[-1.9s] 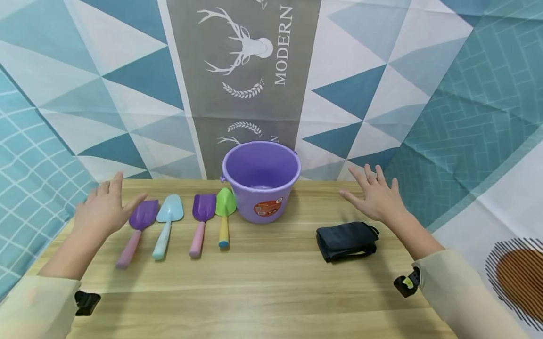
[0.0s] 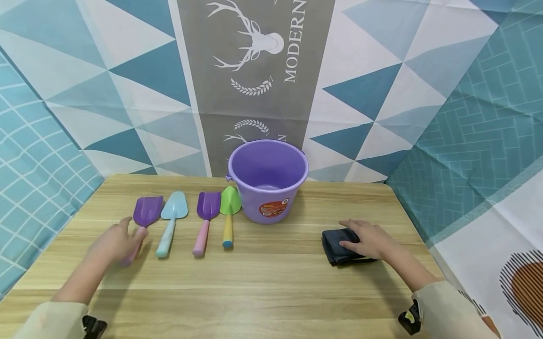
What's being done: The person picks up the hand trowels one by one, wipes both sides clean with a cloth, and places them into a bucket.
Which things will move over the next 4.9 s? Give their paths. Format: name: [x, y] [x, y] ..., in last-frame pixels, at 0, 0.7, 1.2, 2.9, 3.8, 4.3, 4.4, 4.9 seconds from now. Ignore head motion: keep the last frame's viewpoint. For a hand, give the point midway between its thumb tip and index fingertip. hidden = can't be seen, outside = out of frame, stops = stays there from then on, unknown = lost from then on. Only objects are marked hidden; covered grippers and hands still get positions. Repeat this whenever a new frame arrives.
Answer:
purple trowel with pink handle: [144, 222] [144, 222] [144, 223] [141, 221] [153, 218] [162, 222] [163, 222] [169, 226]
left hand: [128, 224] [133, 234] [132, 240] [125, 233] [134, 236] [143, 239] [144, 240] [150, 242]

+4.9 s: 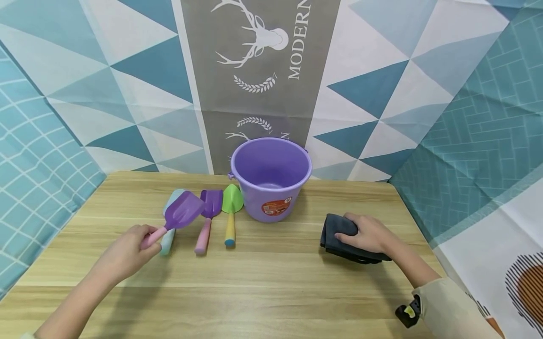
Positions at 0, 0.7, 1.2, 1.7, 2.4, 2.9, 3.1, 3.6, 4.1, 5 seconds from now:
purple trowel with pink handle: [171, 224] [183, 229] [195, 233] [211, 237] [233, 241] [243, 245] [247, 244] [256, 247] [262, 249] [262, 244]
dark gray folded cloth: [349, 239] [343, 240] [340, 241] [337, 241] [330, 245] [323, 247] [319, 249] [304, 250] [297, 249] [299, 246]
left hand: [152, 240] [162, 246] [172, 250] [189, 254] [210, 254] [220, 258] [223, 258] [232, 258] [241, 260] [242, 256]
right hand: [336, 232] [329, 231] [327, 235] [322, 236] [314, 240] [308, 243] [303, 245] [288, 246] [278, 244] [272, 238]

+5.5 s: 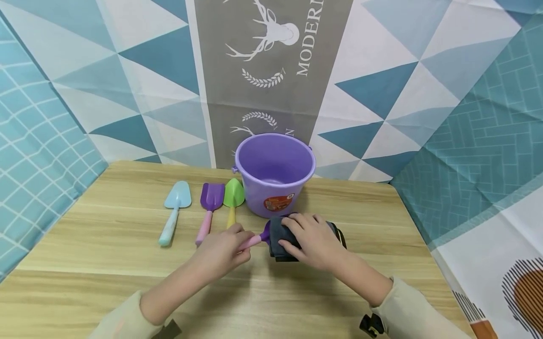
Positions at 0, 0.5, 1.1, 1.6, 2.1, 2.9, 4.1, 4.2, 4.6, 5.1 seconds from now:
dark gray folded cloth: [302, 239] [305, 236] [304, 239] [306, 236] [308, 239] [314, 230] [319, 227] [320, 226] [310, 230] [323, 223]
right hand: [276, 234] [279, 232] [279, 237] [283, 242] [285, 241] [287, 230] [293, 224] [294, 224] [284, 228] [296, 222]

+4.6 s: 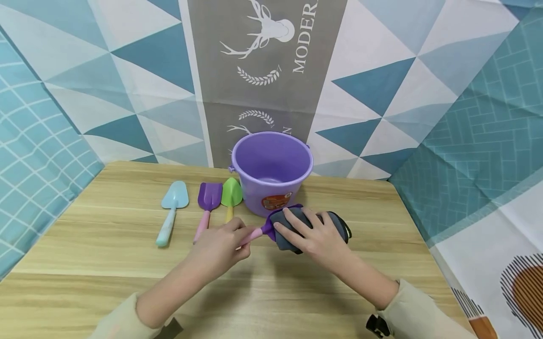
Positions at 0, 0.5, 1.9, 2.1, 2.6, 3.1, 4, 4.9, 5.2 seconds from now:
purple trowel with pink handle: [266, 229] [262, 226] [266, 228] [267, 228] [264, 228] [266, 227] [257, 220] [275, 219] [279, 222]
dark gray folded cloth: [307, 230] [321, 223] [306, 231] [309, 230] [318, 224] [314, 225] [322, 215] [324, 212] [314, 218]
left hand: [244, 243] [239, 237] [243, 243] [242, 242] [241, 241] [244, 241] [235, 235] [255, 239] [260, 242]
right hand: [280, 228] [294, 222] [278, 229] [281, 228] [290, 220] [287, 221] [318, 209] [321, 200] [312, 210]

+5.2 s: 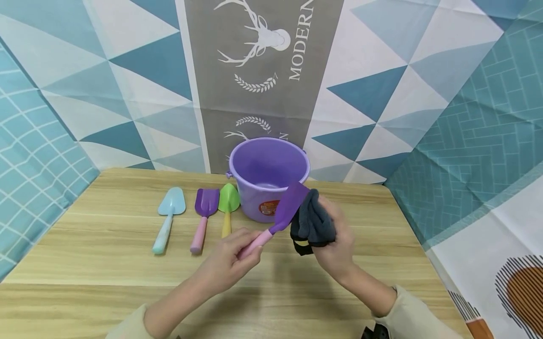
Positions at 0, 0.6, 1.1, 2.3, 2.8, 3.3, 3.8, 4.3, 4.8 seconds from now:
purple trowel with pink handle: [277, 226] [275, 226] [280, 227] [273, 227] [276, 234] [268, 226] [277, 235] [267, 230] [275, 241]
dark gray folded cloth: [311, 222] [316, 222] [302, 238] [302, 236] [314, 216] [298, 238] [314, 217] [302, 237] [311, 228]
left hand: [258, 247] [258, 247] [261, 252] [255, 252] [257, 259] [254, 251] [260, 260] [254, 253] [256, 259]
right hand: [309, 214] [309, 216] [294, 234] [295, 231] [308, 211] [292, 232] [309, 206] [295, 223] [303, 214]

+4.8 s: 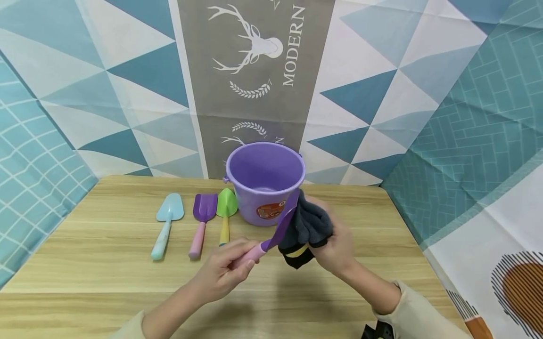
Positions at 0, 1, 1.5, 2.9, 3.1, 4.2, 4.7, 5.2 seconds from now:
purple trowel with pink handle: [271, 242] [272, 234] [270, 231] [251, 232] [248, 230] [228, 209] [223, 203] [224, 196]
dark gray folded cloth: [305, 229] [309, 224] [300, 243] [311, 238] [312, 239] [308, 248] stops
left hand: [252, 260] [253, 255] [250, 251] [232, 250] [227, 248] [203, 228] [200, 223] [194, 214]
right hand: [297, 215] [301, 217] [285, 247] [293, 243] [293, 243] [286, 251] stops

